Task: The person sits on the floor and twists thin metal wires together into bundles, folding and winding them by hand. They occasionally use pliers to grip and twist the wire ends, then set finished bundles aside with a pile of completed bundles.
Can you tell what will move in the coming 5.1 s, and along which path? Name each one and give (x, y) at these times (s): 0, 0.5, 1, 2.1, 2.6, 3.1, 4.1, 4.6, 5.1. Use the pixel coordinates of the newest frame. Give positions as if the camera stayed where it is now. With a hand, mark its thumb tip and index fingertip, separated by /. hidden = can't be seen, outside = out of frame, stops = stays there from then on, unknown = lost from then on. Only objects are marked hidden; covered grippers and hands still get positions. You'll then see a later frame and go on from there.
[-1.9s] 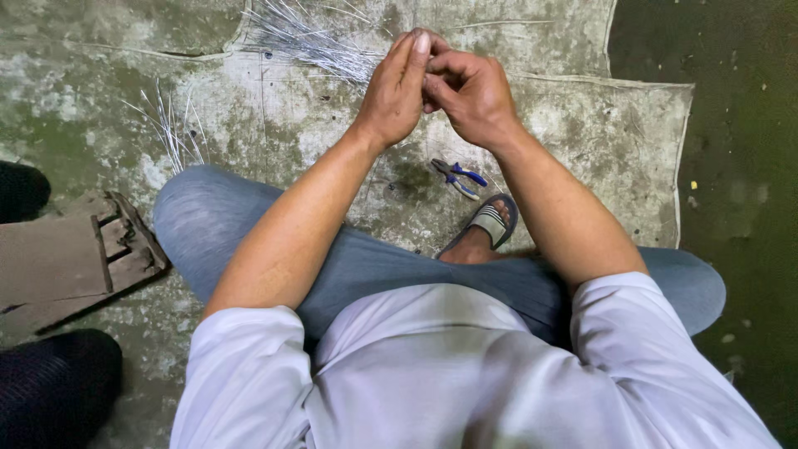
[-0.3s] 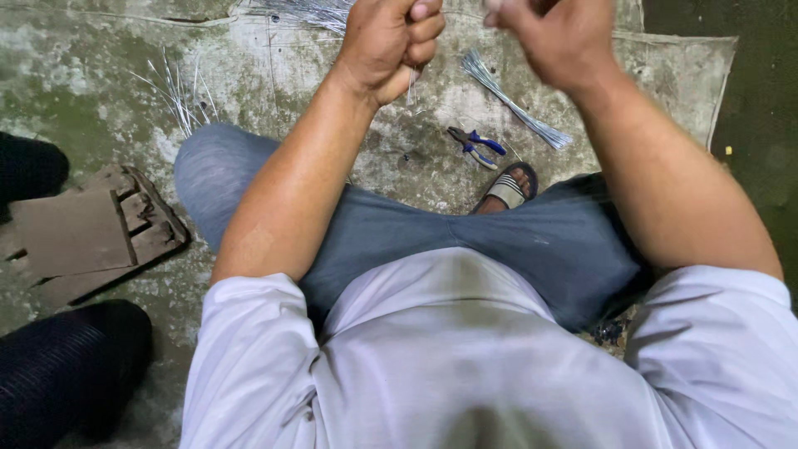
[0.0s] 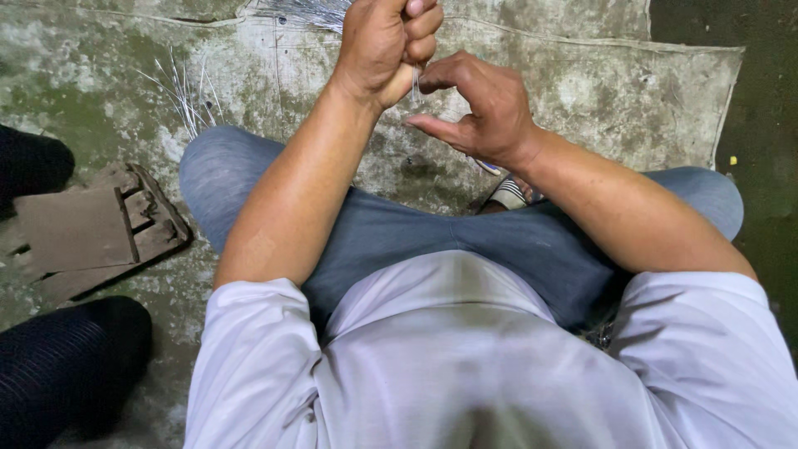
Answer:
small bunch of thin silver wires: (415, 56) (421, 59) (463, 19) (504, 25) (493, 36) (493, 34) (483, 36) (492, 41) (492, 37)
left hand: outside/(407, 12) outside/(429, 8) (443, 51)/(457, 50) (498, 40)/(498, 48) (486, 43)/(487, 40) (491, 46)/(497, 22) (479, 41)/(482, 24) (487, 52)/(485, 42) (488, 45)/(484, 38)
right hand: (410, 120)/(431, 80) (414, 117)/(431, 87) outside (514, 24)/(501, 22) (513, 30)/(503, 28) (506, 36)/(503, 44) (530, 24)/(525, 26) (530, 48)/(532, 36) (529, 40)/(526, 35)

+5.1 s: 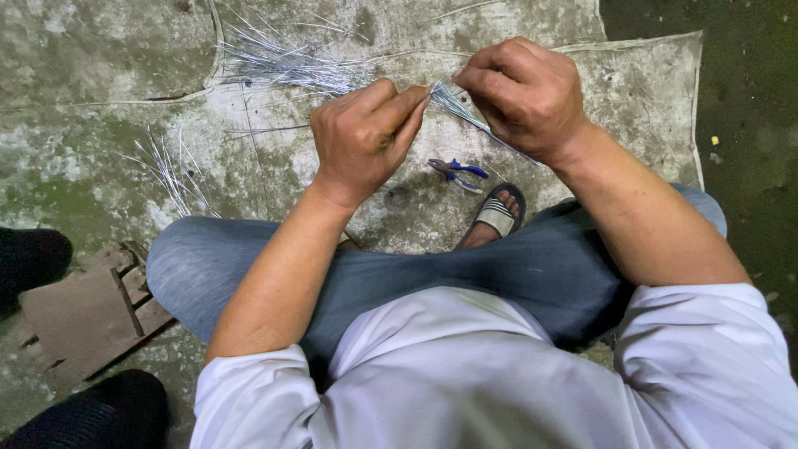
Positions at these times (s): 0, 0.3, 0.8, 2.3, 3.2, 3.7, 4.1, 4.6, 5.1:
small bunch of thin silver wires: (433, 90) (427, 92) (426, 89) (423, 88) (441, 102) (441, 119) (425, 96) (436, 103) (440, 128)
left hand: (429, 99)/(424, 94) (424, 101)/(420, 94) (421, 98)/(418, 90) (411, 94)/(414, 86) (434, 114)/(434, 104) (434, 128)/(437, 121) (417, 105)/(416, 95) (429, 114)/(430, 103) (432, 135)/(434, 126)
right hand: (470, 85)/(465, 83) (464, 85)/(458, 83) (457, 81)/(454, 77) (447, 89)/(448, 85) (451, 93)/(460, 87) (454, 115)/(448, 110) (441, 115)/(437, 113) (450, 112)/(455, 110) (452, 123)/(444, 123)

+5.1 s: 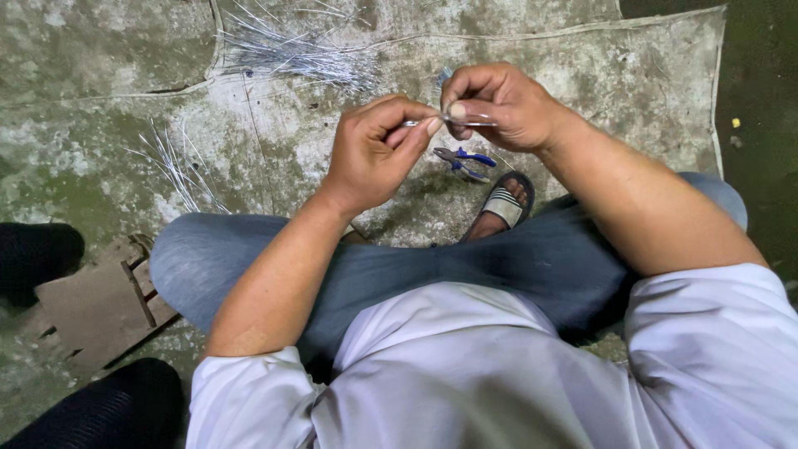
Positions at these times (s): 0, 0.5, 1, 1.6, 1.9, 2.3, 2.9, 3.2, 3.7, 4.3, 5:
small bunch of thin silver wires: (443, 118) (428, 88) (436, 90) (442, 122) (431, 101) (436, 108) (443, 120) (436, 111) (443, 119) (442, 115) (447, 138)
left hand: (434, 126)/(437, 117) (418, 99)/(418, 83) (428, 104)/(429, 94) (433, 126)/(433, 124) (422, 109)/(415, 112) (427, 118)/(424, 114) (431, 126)/(424, 123) (427, 118)/(421, 119) (434, 126)/(430, 125) (427, 130)/(427, 119) (435, 150)/(435, 139)
right hand: (455, 112)/(448, 112) (440, 107)/(439, 107) (446, 107)/(456, 104) (451, 106)/(446, 106) (454, 112)/(460, 93) (443, 117)/(448, 105) (454, 135)/(447, 122) (442, 131)/(452, 108) (453, 121)/(457, 114) (466, 115)/(460, 103) (459, 147)/(461, 135)

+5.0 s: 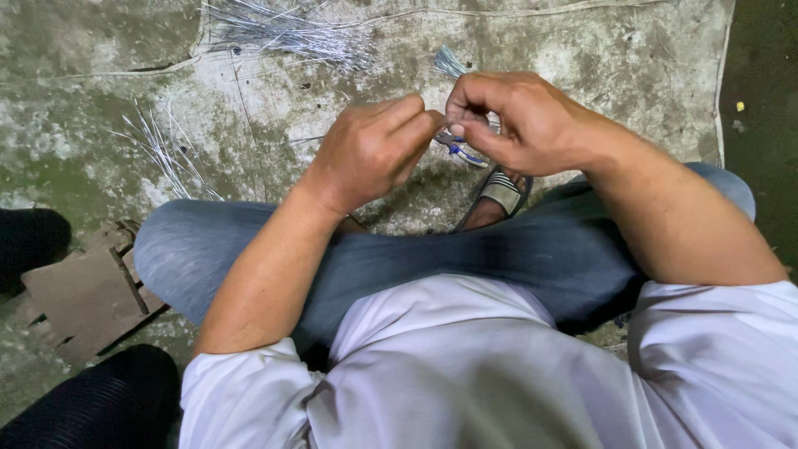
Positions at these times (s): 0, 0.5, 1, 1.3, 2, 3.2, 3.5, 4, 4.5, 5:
small bunch of thin silver wires: (445, 122) (445, 125) (448, 123) (442, 101) (419, 61) (388, 37) (371, 33) (393, 46) (394, 53) (392, 55)
blue and white handled pliers: (458, 148) (458, 148) (458, 148) (458, 148) (458, 148) (419, 118) (412, 70) (416, 96) (420, 101) (415, 104)
left hand: (432, 136)/(432, 124) (425, 140)/(436, 125) (440, 130)/(432, 125) (426, 96)/(414, 89) (423, 88)/(421, 67) (385, 64)/(378, 53) (365, 58)/(360, 44) (382, 73)/(378, 59) (382, 78)/(381, 67) (385, 72)/(382, 74)
right hand: (458, 132)/(460, 119) (455, 133)/(455, 137) (457, 124)/(466, 116) (469, 102)/(472, 95) (438, 55)/(427, 71) (429, 134)/(438, 117) (422, 99)/(434, 104) (426, 127)/(431, 115) (430, 128)/(436, 118) (423, 133)/(416, 118)

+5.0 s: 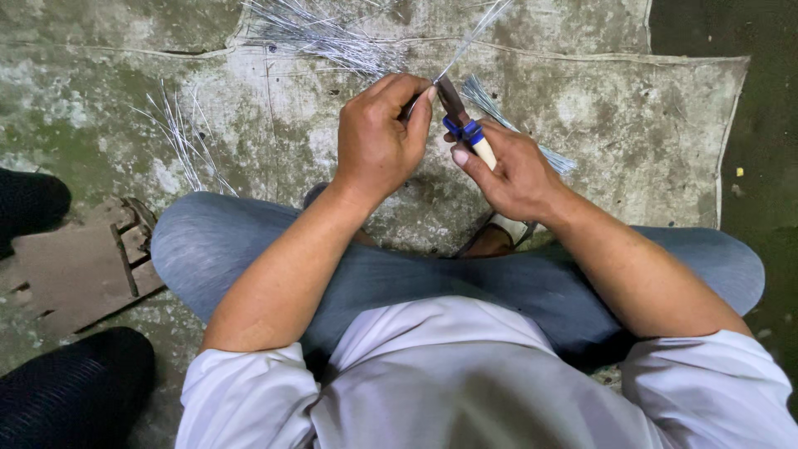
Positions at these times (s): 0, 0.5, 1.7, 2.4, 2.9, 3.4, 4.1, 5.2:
blue and white handled pliers: (464, 128) (467, 133) (469, 130) (475, 133) (473, 133) (473, 135) (472, 139) (473, 143)
left hand: (431, 92)/(427, 94) (430, 94)/(436, 99) (417, 107)/(425, 77) (430, 100)/(435, 80) (432, 96)/(435, 84) (435, 98)/(444, 97) (435, 96)/(445, 104) (434, 99)/(445, 110)
right hand: (456, 155)/(450, 139) (460, 154)/(463, 143) (466, 157)/(463, 145) (468, 157)/(474, 151) (466, 161)/(456, 148) (465, 160)/(467, 153) stops

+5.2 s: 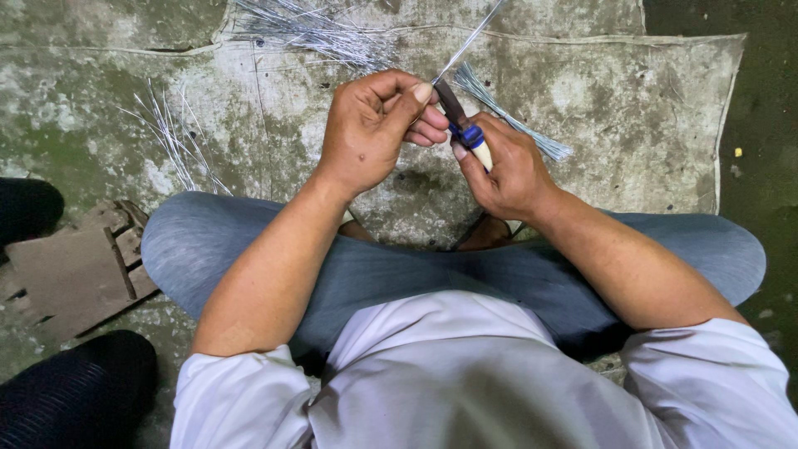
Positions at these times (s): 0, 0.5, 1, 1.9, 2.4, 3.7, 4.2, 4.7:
small bunch of thin silver wires: (439, 77) (439, 78) (437, 75) (437, 78) (437, 64) (448, 94) (381, 77) hidden
blue and white handled pliers: (465, 132) (467, 133) (462, 131) (464, 133) (453, 130) (453, 167) stops
left hand: (423, 88)/(435, 99) (420, 89)/(433, 102) (420, 86)/(433, 97) (419, 87)/(434, 99) (419, 81)/(439, 78) (438, 111)/(431, 116) (374, 84)/(374, 90) (130, 154)/(134, 154)
right hand: (458, 148)/(459, 141) (462, 149)/(457, 132) (452, 153)/(451, 140) (456, 146)/(456, 138) (447, 147)/(457, 139) (455, 79)/(445, 84) (453, 61)/(445, 67) (439, 121)/(441, 119)

